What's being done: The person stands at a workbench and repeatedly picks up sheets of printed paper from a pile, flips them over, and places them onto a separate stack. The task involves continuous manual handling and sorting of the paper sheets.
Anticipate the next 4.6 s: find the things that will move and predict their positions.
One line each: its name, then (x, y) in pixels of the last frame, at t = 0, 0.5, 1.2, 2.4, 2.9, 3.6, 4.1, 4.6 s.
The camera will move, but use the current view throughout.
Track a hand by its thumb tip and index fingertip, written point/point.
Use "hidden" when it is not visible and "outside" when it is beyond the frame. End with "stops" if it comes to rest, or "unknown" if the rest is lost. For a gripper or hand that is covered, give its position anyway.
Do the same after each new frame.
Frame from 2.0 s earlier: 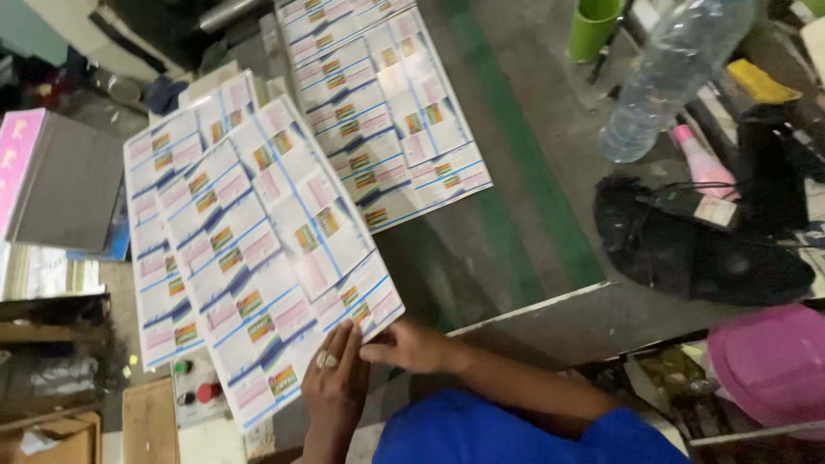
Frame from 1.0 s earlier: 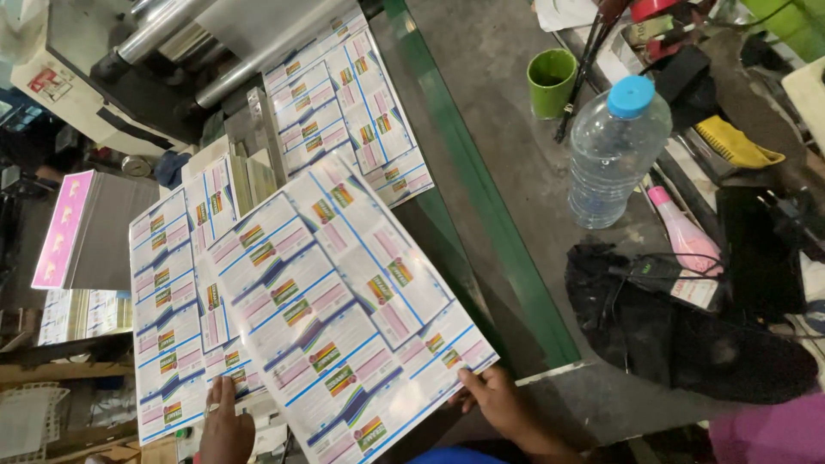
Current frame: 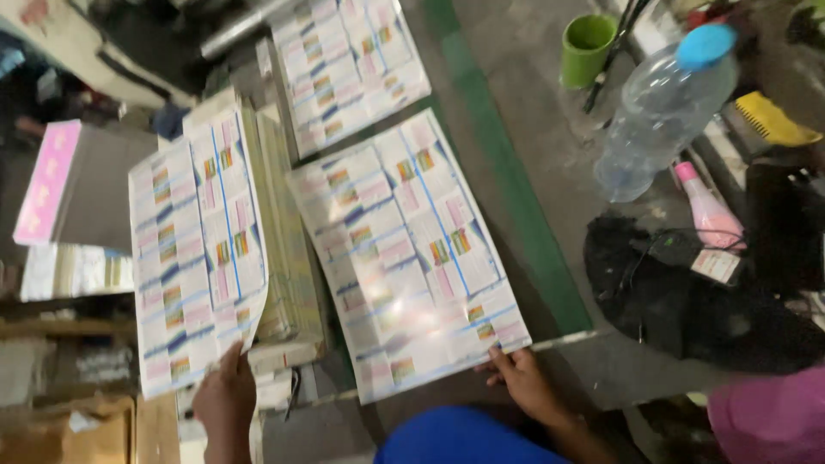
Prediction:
printed label sheet: (406, 251) (352, 270) outside outside outside hidden hidden hidden
printed label sheet: (197, 251) (210, 258) (163, 314) (389, 268) (393, 272) (371, 218) stops
printed label sheet: hidden hidden (83, 303) (83, 303) (185, 249) (244, 224) (272, 224) (272, 224)
left hand: (244, 355)/(240, 344) (262, 345)/(263, 338) (273, 382)/(260, 366) (239, 364)/(210, 335) (170, 358)/(164, 345) (189, 359)/(184, 348) (280, 395)/(273, 381) (414, 410)/(409, 370)
right hand: (494, 350)/(485, 348) (494, 318)/(487, 314) (408, 341)/(406, 325) (518, 370)/(521, 357) (520, 368)/(523, 358) (478, 286)/(480, 280) (493, 415)/(482, 418) outside

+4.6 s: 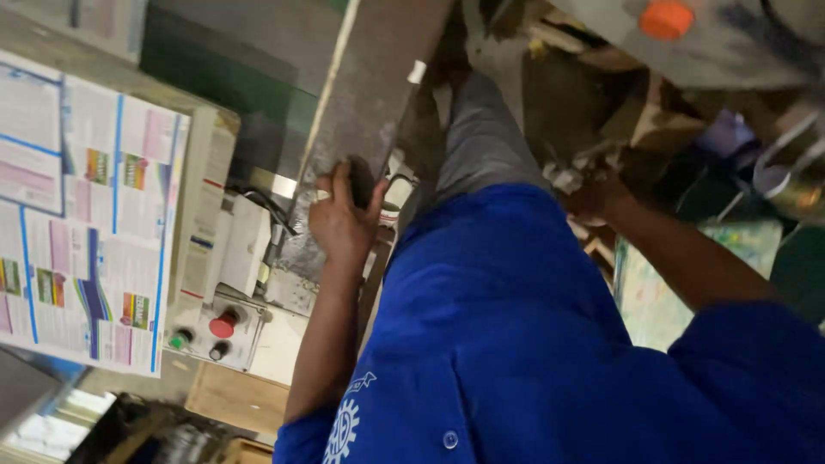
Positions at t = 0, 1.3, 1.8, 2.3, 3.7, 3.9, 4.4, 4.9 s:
printed label sheet: (64, 213) (64, 213) (64, 213) (117, 133) outside outside outside hidden
printed label sheet: hidden hidden hidden hidden outside outside (10, 288) (156, 11)
left hand: (387, 184)/(347, 159) (396, 237)/(376, 214) (395, 284)/(395, 266) (213, 253)/(136, 244) (195, 265)/(182, 253) (193, 263)/(184, 253) (244, 211)/(194, 212) (229, 373)/(209, 396)
right hand: (538, 213)/(540, 208) (605, 162)/(616, 169) (594, 139)/(612, 142) (354, 170)/(355, 153) outside outside (201, 138)/(194, 146) outside

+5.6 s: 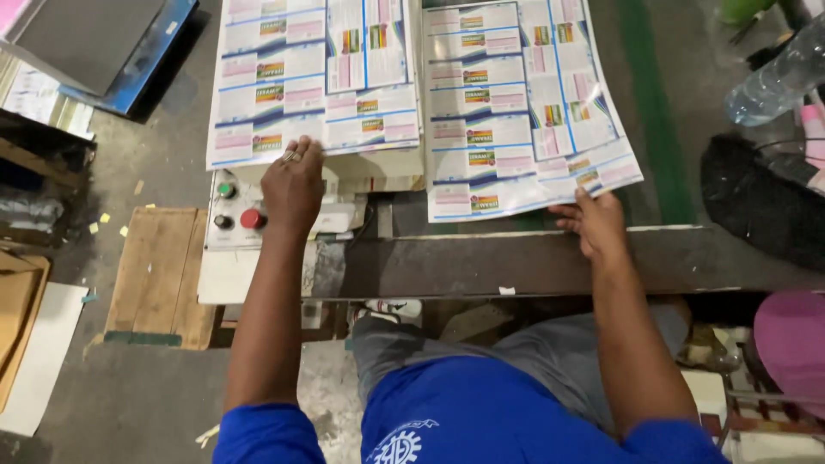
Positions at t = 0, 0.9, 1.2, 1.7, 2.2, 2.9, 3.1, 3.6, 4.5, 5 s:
printed label sheet: (522, 106) (545, 45) (545, 45) hidden hidden hidden hidden hidden hidden hidden
printed label sheet: (316, 58) (397, 91) (454, 154) (526, 152) (557, 168) (538, 108) (534, 79) (505, 58) stops
printed label sheet: hidden (328, 26) (328, 26) (328, 26) (328, 26) (328, 26) (328, 26) (307, 33) (537, 96) (545, 153)
left hand: (317, 156)/(316, 144) (403, 212)/(406, 189) (452, 351)/(452, 339) (380, 314)/(375, 317) (371, 326)/(357, 332) (371, 145)/(337, 96) (360, 147)/(341, 107) (333, 131)/(336, 121) (364, 124)/(343, 92) (308, 126)/(308, 116)
right hand: (579, 189)/(574, 182) (472, 212)/(464, 192) (530, 223)/(532, 202) (604, 216)/(605, 202) (615, 257)/(621, 242) (576, 193)/(570, 191) (573, 164)/(566, 163) (526, 200)/(520, 195) (617, 223)/(619, 216) (625, 273)/(626, 260)

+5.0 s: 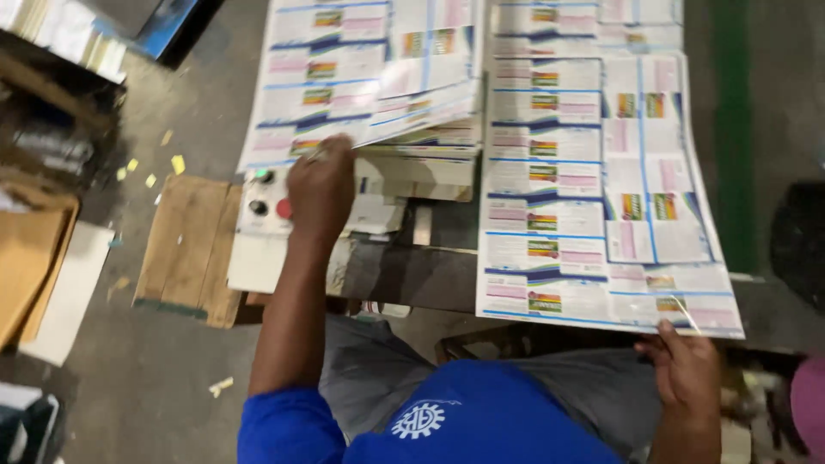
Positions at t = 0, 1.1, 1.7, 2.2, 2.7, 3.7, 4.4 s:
printed label sheet: (599, 191) (588, 128) (565, 11) (565, 11) (565, 11) (565, 11) hidden
printed label sheet: (371, 52) (380, 67) (442, 144) (530, 178) (589, 195) (577, 195) (568, 105)
left hand: (346, 153)/(347, 142) (365, 196)/(365, 187) (466, 274)/(462, 251) (248, 210)/(235, 214) (252, 208)/(240, 209) (251, 209)/(238, 210) (379, 169)/(356, 122)
right hand: (667, 325)/(670, 310) (625, 261)/(625, 247) (541, 241)/(536, 234) (614, 297)/(614, 286) (648, 332)/(646, 320) (629, 325)/(627, 315) (607, 196)/(604, 191)

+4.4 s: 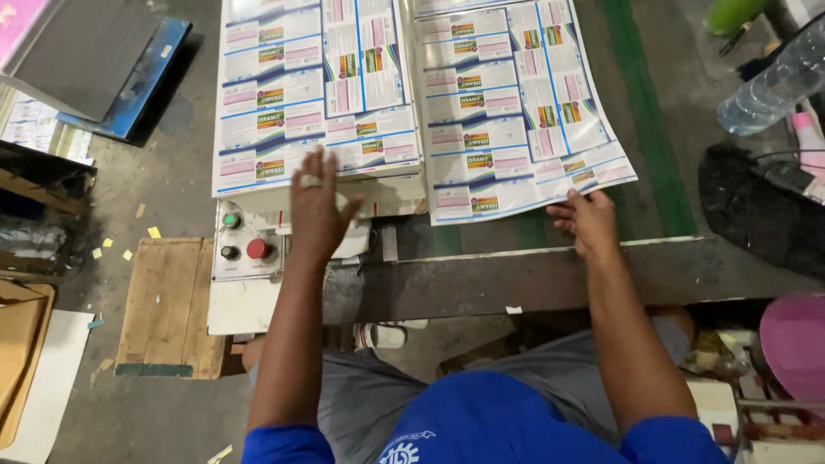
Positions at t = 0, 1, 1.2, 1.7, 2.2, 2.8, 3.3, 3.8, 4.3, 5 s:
printed label sheet: (518, 113) outside outside outside outside hidden hidden hidden hidden hidden
printed label sheet: (316, 77) (381, 107) (421, 117) (551, 151) (533, 144) (539, 67) (539, 67) (539, 67) (539, 67) hidden
printed label sheet: hidden (261, 57) (261, 57) (261, 57) (333, 83) (370, 116) (475, 146) (555, 183) (546, 183) (533, 112)
printed label sheet: hidden hidden hidden hidden hidden (274, 71) (274, 71) (274, 71) (354, 101) (375, 107)
left hand: (357, 194)/(330, 153) (432, 218)/(432, 189) (455, 244)/(449, 213) (337, 192)/(327, 165) (340, 193)/(340, 178) (387, 236)/(393, 212) (419, 203)/(416, 178) (319, 192)/(314, 175) (349, 199)/(346, 189) (383, 228)/(384, 209)
right hand: (571, 193)/(567, 189) (463, 215)/(454, 194) (500, 221)/(492, 213) (614, 272)/(605, 269) (589, 244)/(580, 242) (539, 237)/(534, 221) (568, 244)/(567, 227) (625, 295)/(629, 282) (600, 296)/(600, 285) (555, 254)/(556, 238)

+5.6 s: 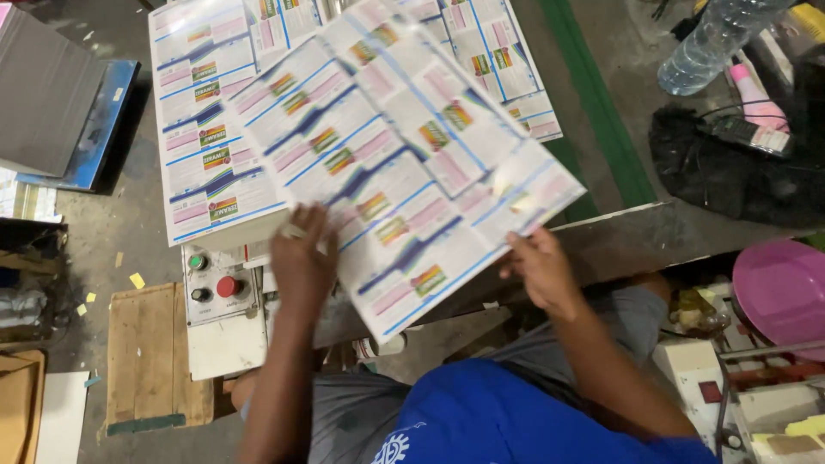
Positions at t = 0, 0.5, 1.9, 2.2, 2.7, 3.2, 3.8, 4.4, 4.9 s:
printed label sheet: (397, 161) (513, 174) (415, 24) (415, 24) (415, 24) (415, 24) (415, 24) hidden hidden
printed label sheet: (226, 103) (226, 103) (284, 149) (366, 163) (475, 177) (512, 201) (491, 178) (458, 96) (458, 96)
printed label sheet: hidden hidden (217, 110) (217, 110) (217, 110) (232, 116) (256, 124) (248, 142) (388, 149)
left hand: (333, 233)/(324, 209) (289, 218)/(272, 194) (339, 262)/(339, 240) (435, 282)/(426, 252) (313, 223)/(273, 189) (281, 211)/(276, 201) (298, 223)/(294, 216) (327, 243)/(320, 226) (315, 255)/(293, 236)
right hand: (509, 237)/(502, 229) (599, 271)/(594, 261) (514, 256)/(507, 243) (472, 236)/(467, 226) (587, 258)/(585, 248) (606, 283)/(604, 277) (578, 266)/(577, 261) (542, 235)/(541, 218) (506, 235)/(505, 219)

